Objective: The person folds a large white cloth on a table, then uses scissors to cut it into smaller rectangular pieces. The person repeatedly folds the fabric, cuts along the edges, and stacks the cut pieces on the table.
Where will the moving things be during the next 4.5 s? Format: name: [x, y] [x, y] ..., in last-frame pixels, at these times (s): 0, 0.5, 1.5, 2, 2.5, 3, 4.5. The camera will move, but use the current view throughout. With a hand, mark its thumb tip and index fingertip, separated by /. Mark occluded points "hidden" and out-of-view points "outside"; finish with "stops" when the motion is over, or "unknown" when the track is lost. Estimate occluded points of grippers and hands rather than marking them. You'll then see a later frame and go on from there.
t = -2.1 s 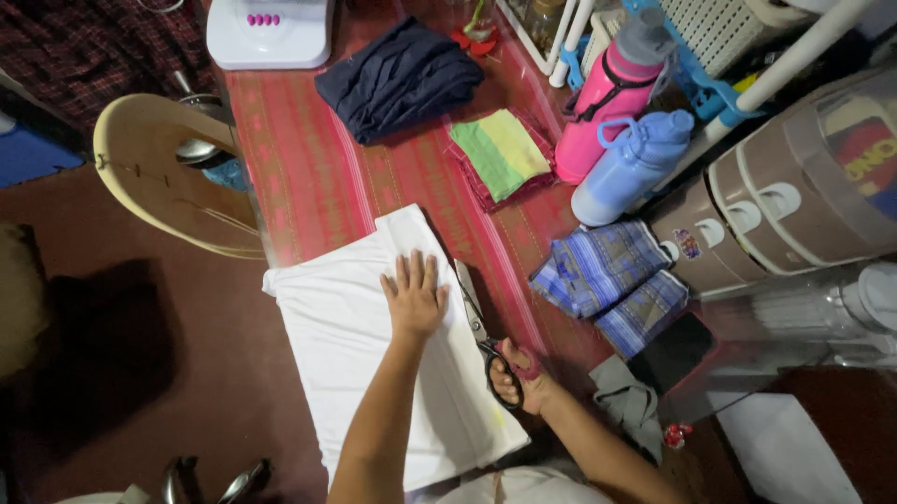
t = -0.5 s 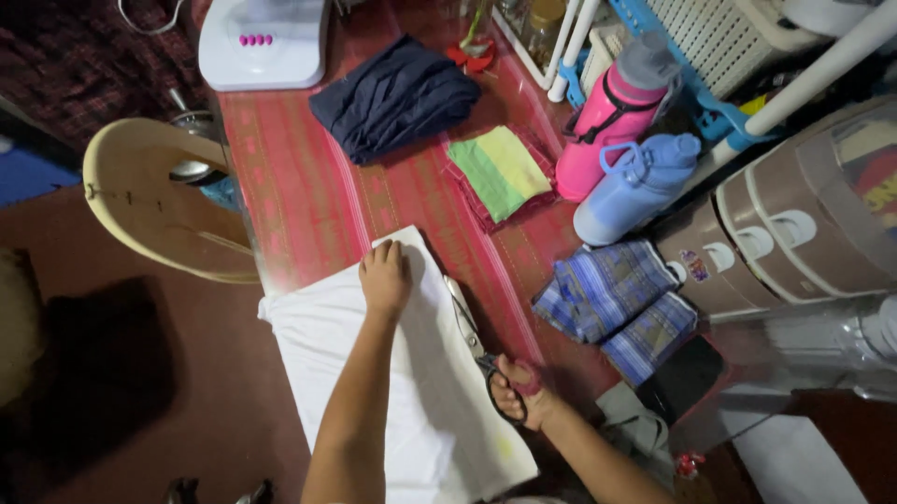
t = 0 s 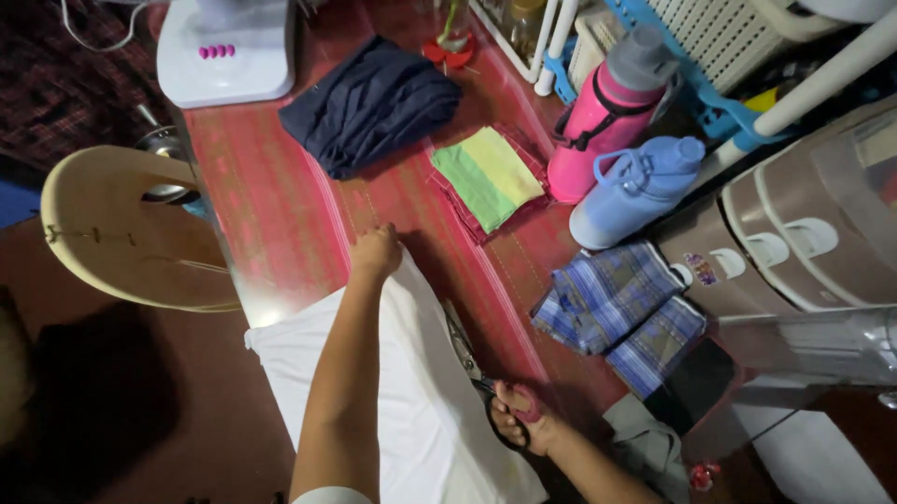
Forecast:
scissors with pink and black handles: [478, 375] [479, 375] [478, 362] [477, 362] [469, 352] [465, 345] [453, 329]
left hand: [397, 242]/[391, 234] [388, 249]/[391, 243] [426, 294]/[404, 276] [452, 345]/[441, 330] [451, 348]/[446, 337] [452, 347]/[446, 336] [403, 240]/[394, 238]
right hand: [498, 382]/[503, 409] [502, 381]/[503, 408] [504, 359]/[495, 393] [499, 360]/[497, 393] [502, 345]/[485, 384] [482, 349]/[490, 373] [466, 332]/[477, 355]

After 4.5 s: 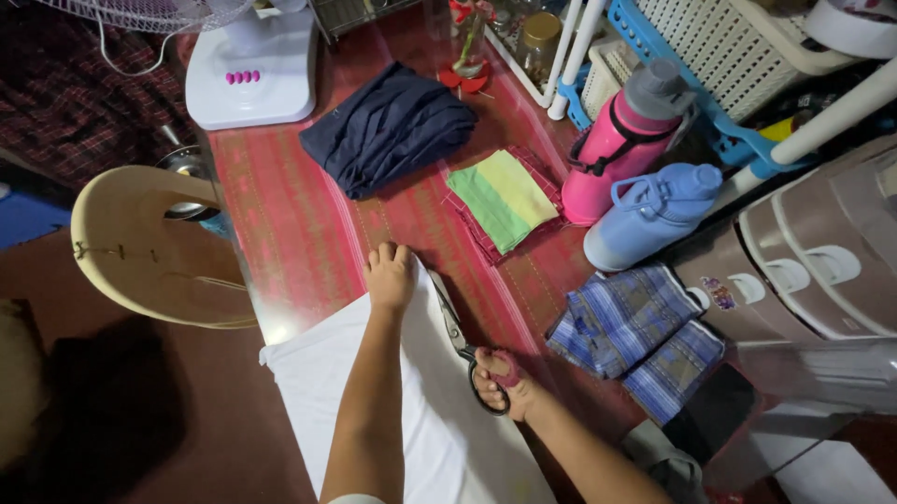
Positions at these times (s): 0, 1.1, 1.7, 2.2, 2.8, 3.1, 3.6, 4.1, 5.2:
large white cloth: [401, 395] [402, 399] [402, 397] [404, 399] [404, 398] [402, 397] [407, 402] [408, 412] [383, 451]
scissors with pink and black handles: [462, 346] [451, 325] [456, 319] [459, 320] [445, 304] [438, 297] [455, 292] [518, 308] [533, 315]
left hand: [414, 257]/[405, 255] [419, 287]/[400, 261] [422, 293]/[401, 260] [418, 288]/[401, 260] [419, 287]/[402, 261] [418, 287]/[401, 261] [419, 289]/[402, 262] [449, 321]/[434, 287] outside
right hand: [476, 349]/[486, 373] [471, 317]/[470, 348] [477, 311]/[473, 342] [481, 311]/[475, 344] [469, 294]/[458, 329] [461, 283]/[450, 320] [463, 307]/[468, 325] [529, 346]/[540, 334] [457, 498]/[474, 463]

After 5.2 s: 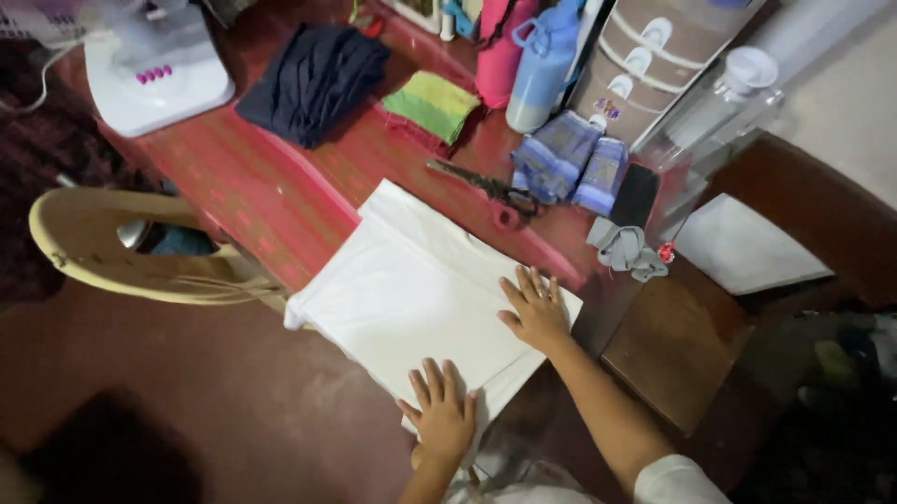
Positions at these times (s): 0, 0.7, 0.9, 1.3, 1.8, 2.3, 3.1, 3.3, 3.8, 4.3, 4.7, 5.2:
large white cloth: [428, 301] [436, 299] [443, 299] [438, 291] [429, 280] [436, 278] [444, 300] [453, 307] [448, 294] [438, 295] stops
left hand: [471, 386]/[440, 354] [390, 210]/[374, 186] [394, 187]/[378, 171] [385, 173]/[381, 173] [417, 197]/[418, 184] [435, 221]/[444, 192] [557, 337]/[584, 325] [550, 349]/[582, 336] [458, 249]/[462, 235] [396, 186]/[386, 183] [407, 195]/[394, 183] [402, 189]/[397, 175]
right hand: [497, 309]/[499, 275] [492, 295]/[500, 261] [484, 270]/[492, 246] [465, 245]/[478, 221] [456, 240]/[477, 217] [524, 284]/[552, 271] [469, 445]/[479, 442] [493, 478]/[499, 475] [532, 330]/[553, 315] [505, 266]/[540, 255] [503, 261]/[537, 249] [495, 259]/[528, 247]

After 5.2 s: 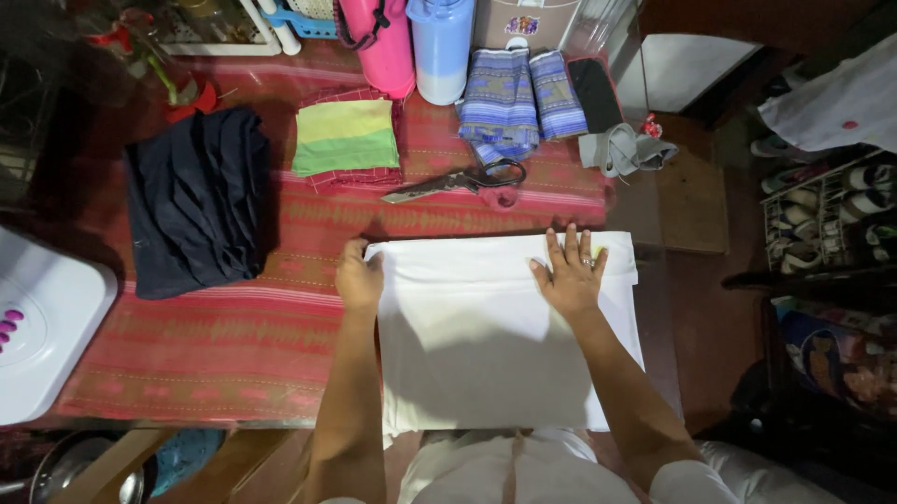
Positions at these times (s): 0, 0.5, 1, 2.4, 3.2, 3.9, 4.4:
large white cloth: [505, 333] [499, 335] [503, 338] [508, 328] [506, 321] [500, 315] [487, 311]
left hand: [381, 256]/[365, 247] [447, 268]/[430, 237] [446, 279]/[421, 251] [378, 247]/[373, 253] [446, 272]/[433, 238] [365, 371]/[334, 354] [363, 393]/[352, 396]
right hand: [530, 263]/[548, 229] [497, 278]/[495, 245] [539, 283]/[547, 250] [624, 248]/[625, 240] [577, 274]/[583, 240] [511, 294]/[516, 276] [384, 297]/[366, 268]

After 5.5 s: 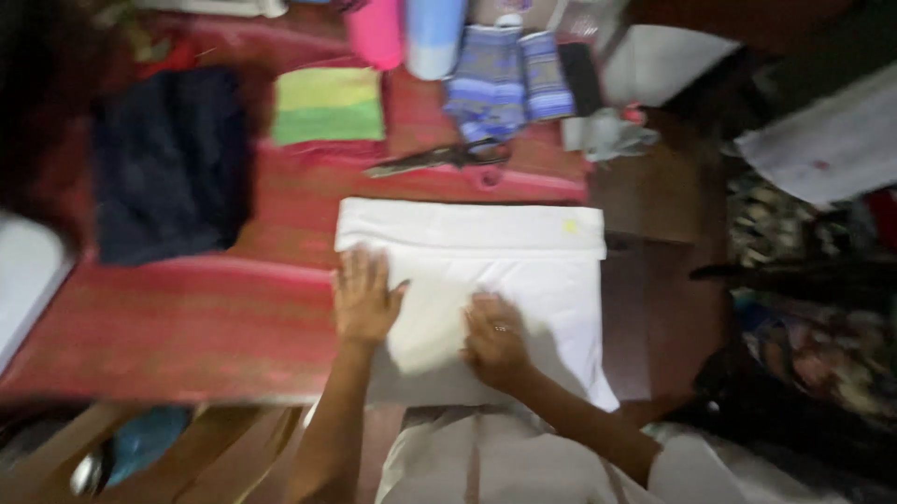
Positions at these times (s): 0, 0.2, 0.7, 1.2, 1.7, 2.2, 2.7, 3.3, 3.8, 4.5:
large white cloth: [474, 305] [475, 304] [482, 306] [481, 302] [480, 302] [483, 301] [488, 297] [516, 328] [520, 322] [498, 309]
left hand: [407, 284]/[388, 251] [411, 284]/[384, 250] [354, 226]/[327, 215] [345, 225]/[330, 213] [350, 231]/[334, 226] [417, 238]/[396, 210] [421, 240]/[401, 207] [591, 359]/[566, 332] [608, 323]/[574, 302] [614, 306]/[575, 302]
right hand: [453, 362]/[454, 321] [522, 353]/[545, 311] [565, 289]/[581, 256] [546, 241]/[560, 208] [547, 237]/[560, 206] [550, 238]/[564, 206] [569, 331]/[582, 291] [664, 418]/[640, 384] [637, 324]/[624, 307] [495, 163]/[485, 149]

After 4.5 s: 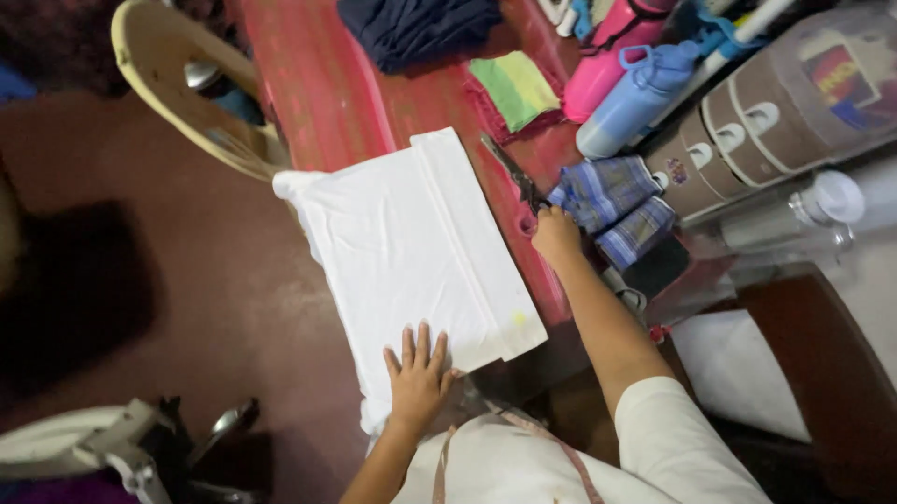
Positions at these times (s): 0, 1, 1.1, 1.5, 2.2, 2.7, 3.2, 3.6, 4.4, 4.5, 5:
scissors with pink and black handles: [524, 186] [540, 342] [544, 397] [551, 434] [546, 430] [535, 413] [531, 410] [535, 411] [521, 381] [521, 382] [520, 371]
left hand: [458, 371]/[445, 333] [488, 374]/[488, 351] [496, 370]/[495, 360] [497, 359]/[496, 364] [496, 367]/[496, 364] [495, 368]/[496, 367] [495, 367]/[495, 368] [497, 368]/[498, 369] [497, 365]/[500, 365] [497, 365]/[499, 365] [480, 351]/[478, 334]
right hand: [533, 226]/[540, 215] [561, 349]/[558, 363] [570, 409]/[573, 417] [565, 481]/[585, 484] [569, 468]/[560, 456] [536, 455]/[551, 438] [533, 453]/[553, 461] [537, 455]/[557, 456] [518, 423]/[540, 433] [519, 424]/[541, 431] [520, 409]/[539, 417]

